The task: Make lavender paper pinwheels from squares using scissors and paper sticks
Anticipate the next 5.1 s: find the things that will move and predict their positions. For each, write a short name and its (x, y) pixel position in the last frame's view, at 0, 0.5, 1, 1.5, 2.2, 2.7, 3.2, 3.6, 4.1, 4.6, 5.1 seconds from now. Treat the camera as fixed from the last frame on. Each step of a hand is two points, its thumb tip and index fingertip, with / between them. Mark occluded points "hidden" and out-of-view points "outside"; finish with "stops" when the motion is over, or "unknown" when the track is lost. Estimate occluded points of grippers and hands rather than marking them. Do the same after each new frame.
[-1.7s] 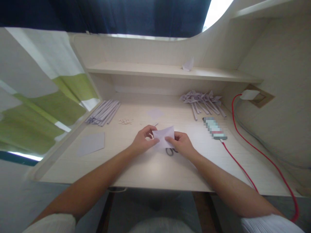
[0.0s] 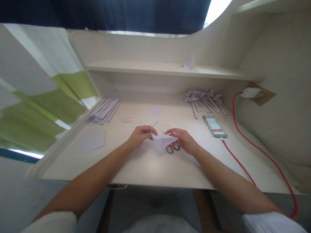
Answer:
lavender paper square: (162, 141) (164, 145) (163, 140) (163, 137) (163, 136) (162, 136) (162, 134) (160, 131) (159, 128) (158, 126) (163, 142)
left hand: (153, 136)/(156, 136) (157, 140)/(160, 140) (162, 142)/(162, 140) (160, 141)/(156, 145) (159, 139)/(154, 143) (158, 137)/(153, 142) (157, 136)/(152, 141) (156, 132)/(151, 139) (153, 127)/(150, 134) (152, 126)/(150, 133) (158, 137)/(155, 142)
right hand: (171, 134)/(166, 134) (166, 141)/(165, 142) (166, 137)/(166, 139) (168, 135)/(168, 139) (168, 136)/(168, 138) (167, 139)/(168, 140) (167, 140)/(168, 142) (166, 141)/(168, 143) (166, 141)/(167, 142) (166, 141)/(167, 143) (168, 136)/(169, 140)

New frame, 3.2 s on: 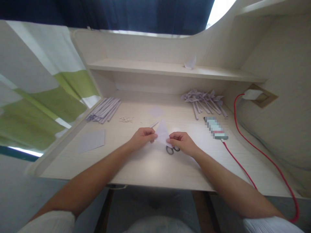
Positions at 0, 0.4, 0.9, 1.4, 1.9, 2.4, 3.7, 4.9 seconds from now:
lavender paper square: (162, 135) (161, 131) (160, 128) (158, 126) (163, 143) (160, 145) (160, 144) (159, 134)
black-handled scissors: (171, 147) (171, 147) (171, 147) (171, 147) (171, 147) (171, 147) (171, 147) (173, 137)
left hand: (157, 136)/(153, 141) (156, 132)/(152, 139) (154, 128)/(150, 135) (152, 126)/(150, 133) (159, 137)/(155, 142) (158, 140)/(155, 143) (159, 140)/(156, 141) (156, 135)/(155, 135)
right hand: (167, 140)/(168, 142) (166, 141)/(168, 144) (166, 141)/(167, 143) (166, 141)/(167, 143) (169, 136)/(170, 140) (171, 136)/(172, 138) (170, 134)/(170, 137) (176, 139)/(176, 139)

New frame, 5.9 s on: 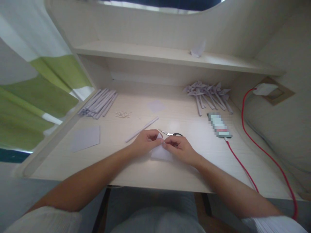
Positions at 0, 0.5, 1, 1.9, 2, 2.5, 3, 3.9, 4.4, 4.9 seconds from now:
lavender paper square: (160, 151) (164, 154) (165, 153) (159, 153) (159, 153) (162, 147) (161, 146) (162, 139) (161, 142) (159, 147)
left hand: (164, 141)/(161, 144) (163, 140)/(162, 144) (162, 142)/(161, 144) (162, 140)/(158, 141) (163, 142)/(160, 144) (160, 145)/(159, 145) (161, 143)/(160, 145) (160, 143)/(162, 143) (160, 138)/(158, 142) (159, 144)/(156, 146)
right hand: (165, 145)/(164, 149) (166, 146)/(166, 150) (166, 144)/(166, 148) (165, 152)/(165, 153) (166, 149)/(165, 152) (166, 152)/(166, 154) (168, 150)/(171, 153) (170, 143)/(172, 147) (169, 145)/(171, 148) (170, 149)/(170, 151)

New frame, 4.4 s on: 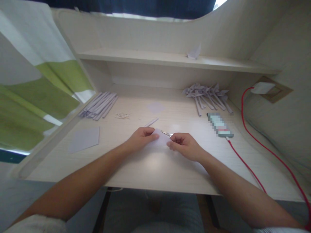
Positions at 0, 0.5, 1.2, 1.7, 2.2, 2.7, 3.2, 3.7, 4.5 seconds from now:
lavender paper square: (160, 140) (158, 146) (162, 147) (163, 148) (164, 151) (164, 148) (161, 146) (163, 145) (164, 142)
left hand: (159, 136)/(158, 141) (158, 143)/(155, 146) (160, 146)/(158, 148) (160, 147)/(162, 145) (158, 145)/(162, 140) (159, 143)/(162, 136) (159, 136)/(157, 137) (159, 137)/(157, 136) (160, 141)/(159, 140)
right hand: (168, 144)/(171, 147) (169, 148)/(170, 151) (168, 142)/(169, 143) (168, 145)/(169, 148) (168, 145)/(168, 148) (168, 144)/(167, 146) (170, 136)/(169, 146) (167, 146)/(165, 145) (170, 139)/(170, 141)

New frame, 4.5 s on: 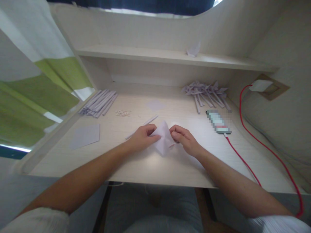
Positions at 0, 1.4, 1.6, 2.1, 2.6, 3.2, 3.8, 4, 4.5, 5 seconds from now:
lavender paper square: (163, 138) (166, 140) (168, 142) (167, 145) (167, 147) (162, 144) (163, 143) (163, 142) (165, 132) (162, 127)
left hand: (159, 137)/(159, 136) (162, 135)/(161, 135) (164, 138)/(163, 138) (161, 144)/(158, 146) (161, 145)/(158, 147) (157, 140)/(154, 143) (157, 140)/(153, 143) (158, 138)/(154, 142) (158, 132)/(155, 137) (155, 126)/(150, 133)
right hand: (170, 135)/(170, 137) (167, 137)/(168, 137) (165, 141)/(166, 145) (165, 147)/(167, 148) (165, 146)/(169, 150) (168, 136)/(170, 145) (173, 128)/(174, 142) (170, 132)/(171, 142) (165, 141)/(168, 149) (164, 142)/(167, 150)

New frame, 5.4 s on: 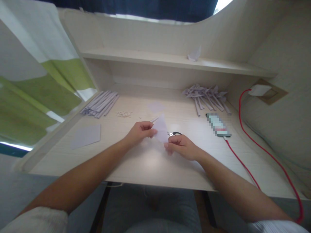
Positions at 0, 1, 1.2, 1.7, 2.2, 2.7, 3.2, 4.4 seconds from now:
lavender paper square: (161, 131) (157, 132) (156, 130) (156, 132) (157, 136) (164, 149) (170, 147) (161, 130)
left hand: (157, 132)/(153, 136) (156, 134)/(152, 137) (154, 133)/(151, 135) (152, 136)/(155, 136) (152, 135)/(153, 135) (158, 147)/(157, 142) (158, 145)/(161, 137) (155, 127)/(158, 128)
right hand: (165, 146)/(170, 154) (168, 148)/(173, 152) (174, 137)/(175, 139) (178, 139)/(179, 138) (178, 138)/(180, 137) (178, 137)/(180, 136) stops

